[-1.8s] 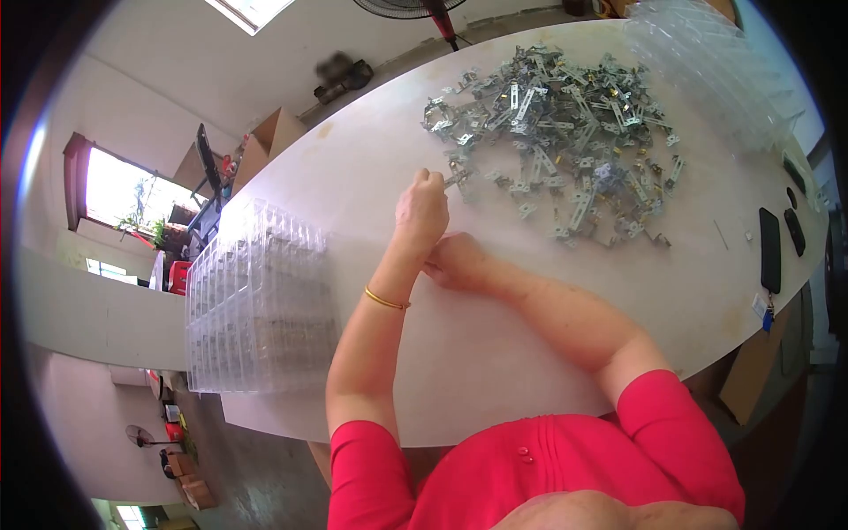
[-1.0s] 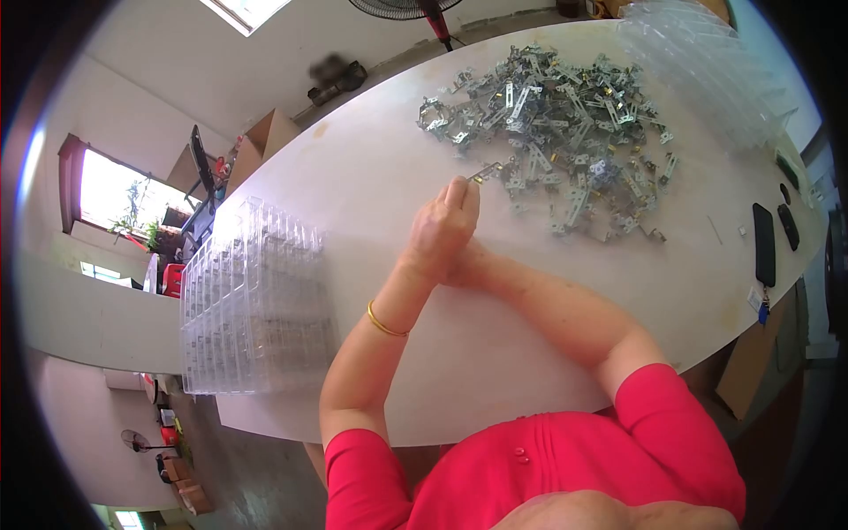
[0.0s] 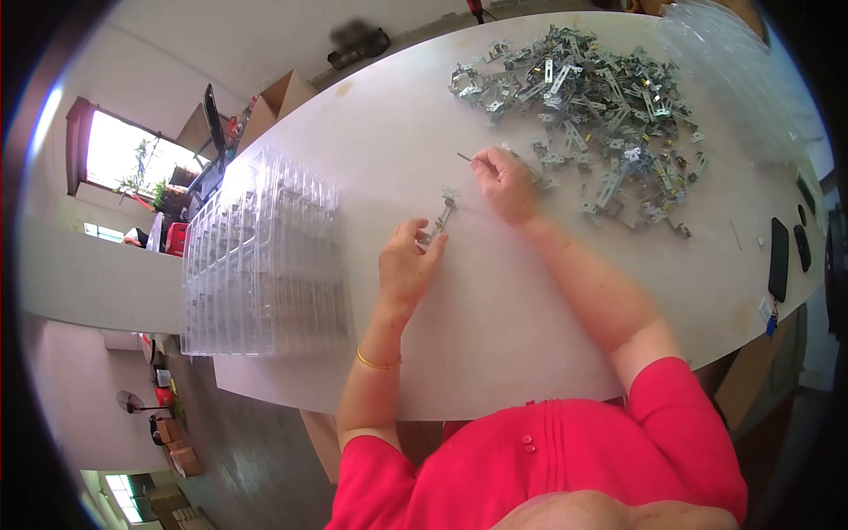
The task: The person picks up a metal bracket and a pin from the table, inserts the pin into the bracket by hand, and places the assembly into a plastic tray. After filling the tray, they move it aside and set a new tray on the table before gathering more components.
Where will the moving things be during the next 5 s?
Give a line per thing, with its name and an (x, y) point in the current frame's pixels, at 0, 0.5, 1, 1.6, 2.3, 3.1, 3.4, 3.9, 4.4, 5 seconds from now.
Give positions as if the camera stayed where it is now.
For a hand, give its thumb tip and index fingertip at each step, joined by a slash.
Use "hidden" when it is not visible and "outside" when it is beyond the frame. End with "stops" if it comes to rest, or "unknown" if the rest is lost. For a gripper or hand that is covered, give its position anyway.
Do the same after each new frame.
bent metal bracket: (441, 219) (443, 212) (447, 207) (447, 203) (443, 211) (425, 194) (422, 197) (431, 199) (447, 200) (419, 187)
thin metal pin: (465, 158) (449, 178) (446, 181) (450, 177) (446, 175) stops
left hand: (439, 234)/(425, 228) (443, 224)/(427, 230) (447, 221)/(437, 225) (448, 218)/(440, 221) (429, 203)/(440, 204) (428, 203)/(428, 198) (427, 205)/(421, 196) (434, 210)/(428, 194) (445, 214)/(440, 196) (416, 201)/(420, 194)
right hand: (475, 163)/(478, 165) (463, 181)/(464, 182) (459, 185)/(460, 183) (459, 180)/(458, 181) (453, 180)/(451, 180) (454, 185)/(457, 184) (454, 186)/(456, 185) (451, 189)/(451, 181) (454, 181)/(455, 179) (452, 184)/(456, 185)

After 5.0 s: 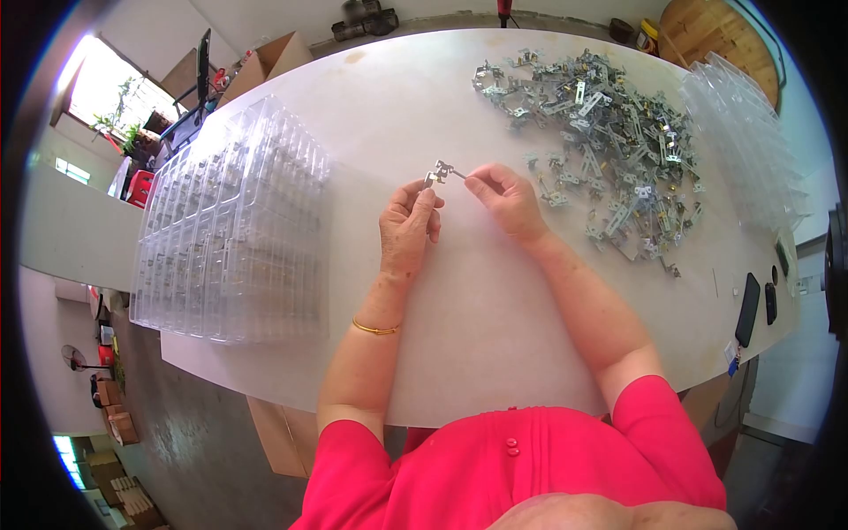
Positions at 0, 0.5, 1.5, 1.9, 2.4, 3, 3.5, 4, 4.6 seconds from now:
bent metal bracket: (435, 176) (437, 187) (458, 202) (457, 198) (463, 182) (424, 189) (430, 193) (434, 192) (445, 200)
thin metal pin: (458, 174) (460, 177) (489, 157) (469, 173) (489, 154) (465, 171) (454, 175) stops
left hand: (429, 191)/(432, 184) (442, 200)/(437, 185) (461, 212)/(461, 202) (449, 202)/(455, 202) (434, 193)/(442, 174) (406, 182)/(431, 177) (421, 189)/(441, 197) (424, 190)/(440, 201) (450, 206)/(447, 207)
right hand: (469, 181)/(472, 183) (470, 183)/(471, 183) (491, 163)/(484, 169) (474, 179)/(474, 179) (494, 159)/(490, 161) (468, 174)/(466, 178) (462, 182)/(459, 186) stops

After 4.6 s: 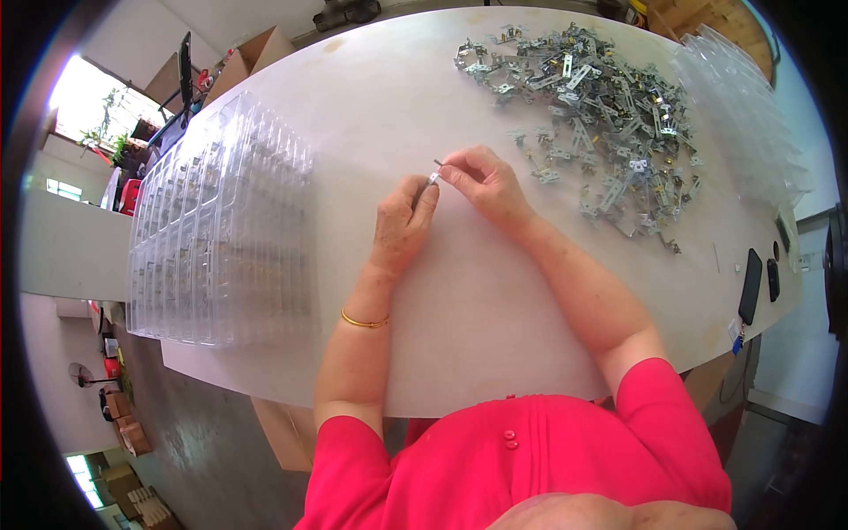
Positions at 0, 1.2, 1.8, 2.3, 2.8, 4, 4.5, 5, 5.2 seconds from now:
bent metal bracket: (429, 183) (433, 179) (431, 188) (446, 178) (419, 159) (421, 164) (447, 173) (435, 162) (387, 135)
thin metal pin: (439, 163) (433, 165) (443, 158) (451, 149) (434, 169) (442, 159) (448, 147) (462, 134) (461, 138)
left hand: (435, 189)/(432, 190) (429, 189)/(432, 189) (437, 194)/(432, 189) (439, 197)/(442, 176) (426, 186)/(414, 158) (422, 188)/(419, 166) (439, 192)/(437, 175) (429, 182)/(422, 176) (384, 162)/(377, 158)
right hand: (447, 168)/(447, 167) (457, 167)/(440, 166) (449, 165)/(439, 165) (458, 155)/(449, 155) (448, 174)/(440, 167) (456, 165)/(454, 162) (461, 152)/(455, 156) (470, 143)/(464, 142) (469, 146)/(464, 147)

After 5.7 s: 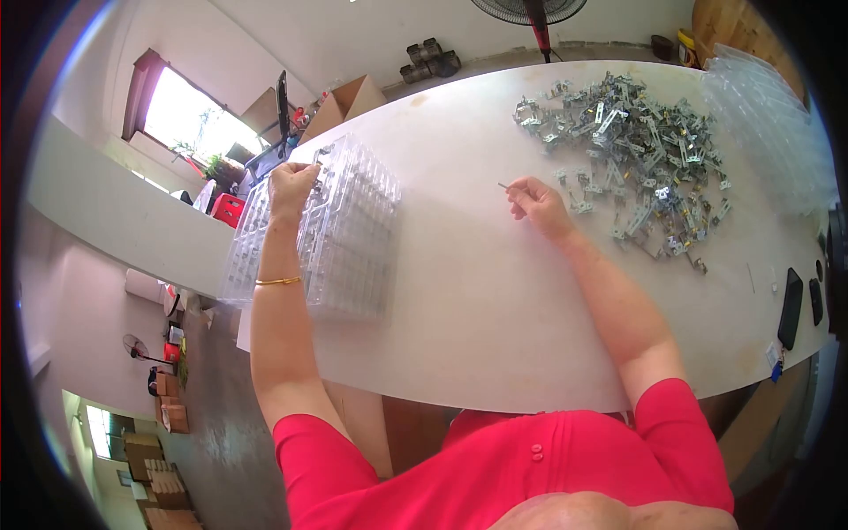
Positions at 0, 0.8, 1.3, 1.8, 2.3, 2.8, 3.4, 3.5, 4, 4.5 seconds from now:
thin metal pin: (504, 185) (499, 192) (500, 188) (499, 189) (501, 187) (506, 189) (504, 191) (505, 192) (498, 197) (519, 213)
stack of filled clear plastic trays: (318, 232) (318, 232) (318, 232) (308, 232) (305, 231) (283, 237) (259, 246) stops
left hand: (318, 165)/(313, 172) (330, 173)/(324, 175) (442, 216)/(424, 196) (395, 201)/(378, 191) (388, 198)/(371, 189) (348, 205)/(337, 195) (299, 224)/(300, 216) (296, 226)/(298, 218) (332, 236)/(336, 233) (509, 214)/(518, 212)
right hand: (510, 190)/(508, 193) (506, 195)/(505, 199) (508, 192)/(506, 195) (508, 192)/(505, 195) (509, 191)/(506, 194) (512, 194)/(509, 193) (512, 195)/(507, 193) (512, 195)/(507, 194) (506, 200)/(502, 198) (522, 217)/(516, 225)

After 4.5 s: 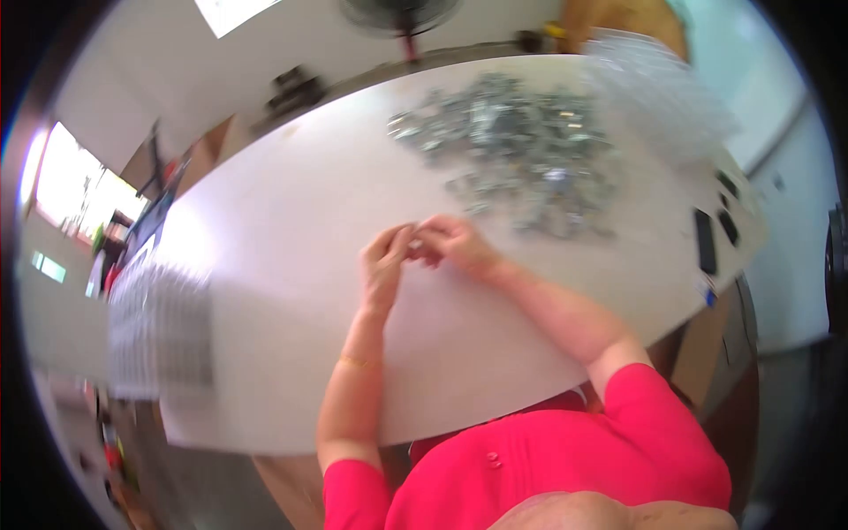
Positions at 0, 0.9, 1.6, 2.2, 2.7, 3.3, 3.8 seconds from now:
empty clear plastic tray: (659, 90) (665, 81) (595, 2) (247, 279) (247, 301) (262, 295) (273, 285)
left hand: (405, 229)/(413, 226) (433, 234)/(439, 242) (439, 242)/(443, 248) (515, 314)/(527, 309) (526, 332)/(526, 336) (511, 337)/(517, 339) (512, 340)/(528, 335)
right hand: (419, 230)/(414, 239) (694, 120)/(704, 114) (654, 55)/(659, 57) (361, 305)/(347, 302) (347, 357)/(346, 349) stops

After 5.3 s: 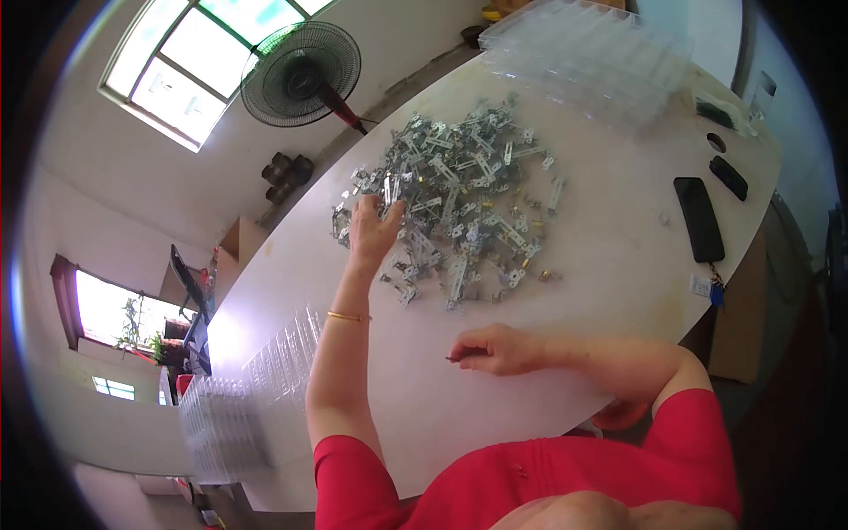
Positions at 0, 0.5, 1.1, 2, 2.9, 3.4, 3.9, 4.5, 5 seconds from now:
thin metal pin: (450, 359) (451, 358) (451, 358) (455, 378) hidden hidden hidden hidden hidden
pile of metal brackets: (448, 196) (453, 196) (456, 194) (452, 217) (380, 254) (446, 227) (455, 227) (449, 230) (424, 246)
left hand: (399, 206)/(375, 201) (405, 195)/(380, 187) (410, 212)/(389, 198) (423, 271)/(397, 250) (425, 355)/(431, 356) (479, 394)/(483, 388) stops
right hand: (464, 367)/(454, 359) (467, 366)/(457, 357) (467, 367)/(460, 359) (466, 380)/(456, 375) (393, 291)/(398, 285) (388, 160)/(394, 133) (395, 159)/(401, 126) (405, 185)/(403, 152) (337, 229)/(330, 211)

